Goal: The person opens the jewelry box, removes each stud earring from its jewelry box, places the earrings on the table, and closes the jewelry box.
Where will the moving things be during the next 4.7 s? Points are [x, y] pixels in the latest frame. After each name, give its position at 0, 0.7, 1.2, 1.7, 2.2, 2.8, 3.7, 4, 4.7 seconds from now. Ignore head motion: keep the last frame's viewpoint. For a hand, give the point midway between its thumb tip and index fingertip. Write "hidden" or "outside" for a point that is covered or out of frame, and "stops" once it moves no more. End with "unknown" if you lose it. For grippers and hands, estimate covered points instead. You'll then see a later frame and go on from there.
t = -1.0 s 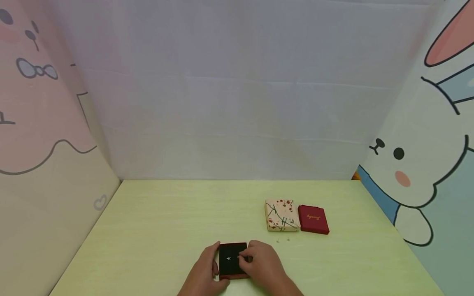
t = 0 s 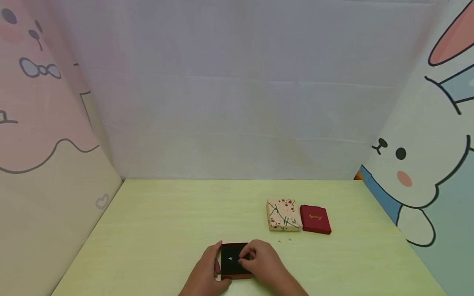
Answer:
small silver stud earring: [239, 260] [240, 257] [238, 258] [238, 259] [244, 257] [264, 254] [294, 248] stops
right hand: [238, 260] [238, 261] [238, 259] [238, 259] [243, 256] [263, 253] [295, 247] stops

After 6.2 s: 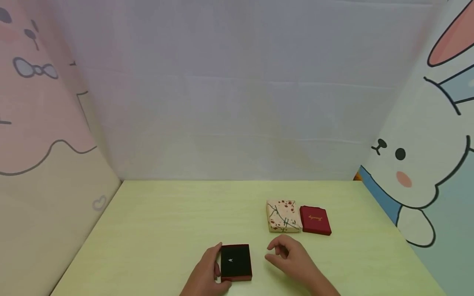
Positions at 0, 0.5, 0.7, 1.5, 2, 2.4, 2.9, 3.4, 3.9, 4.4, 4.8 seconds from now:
right hand: [266, 251] [239, 249] [235, 252] [226, 260] [223, 261] [221, 261] [221, 265] [224, 264] [226, 262] [227, 261] [231, 260]

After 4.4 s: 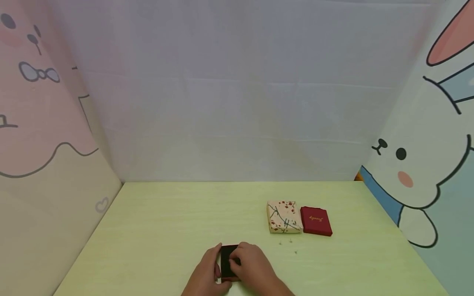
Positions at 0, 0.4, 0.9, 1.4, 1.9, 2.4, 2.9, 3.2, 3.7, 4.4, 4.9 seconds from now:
small silver stud earring: [230, 258] [232, 258] [231, 258] [231, 256] [229, 257] [230, 256] [256, 253] [271, 246] [286, 240] [284, 248] [283, 250]
right hand: [228, 263] [231, 262] [230, 262] [229, 259] [228, 257] [230, 258] [255, 255] [269, 247] [285, 241] [284, 252] [284, 254]

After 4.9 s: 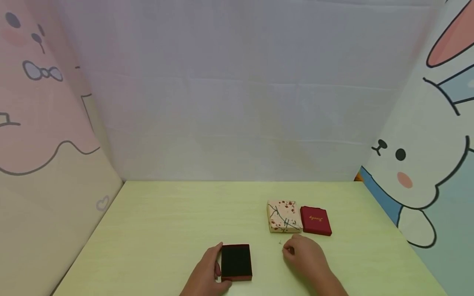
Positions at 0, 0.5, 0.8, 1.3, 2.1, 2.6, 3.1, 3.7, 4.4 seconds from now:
right hand: [283, 253] [281, 247] [281, 247] [281, 247] [306, 228] [316, 220] [315, 216] [309, 218] [308, 222]

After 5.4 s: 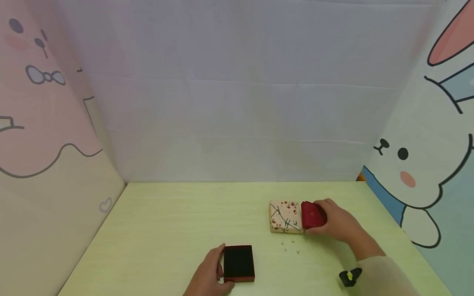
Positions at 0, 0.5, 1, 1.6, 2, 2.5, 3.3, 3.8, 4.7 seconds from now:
red jewelry box lid with gold lettering: [316, 215] [302, 223] [270, 237] [248, 246] [247, 253] [244, 258] [238, 260] stops
right hand: [308, 218] [295, 225] [263, 238] [240, 247] [239, 255] [237, 260] [232, 261] [231, 264] [230, 265]

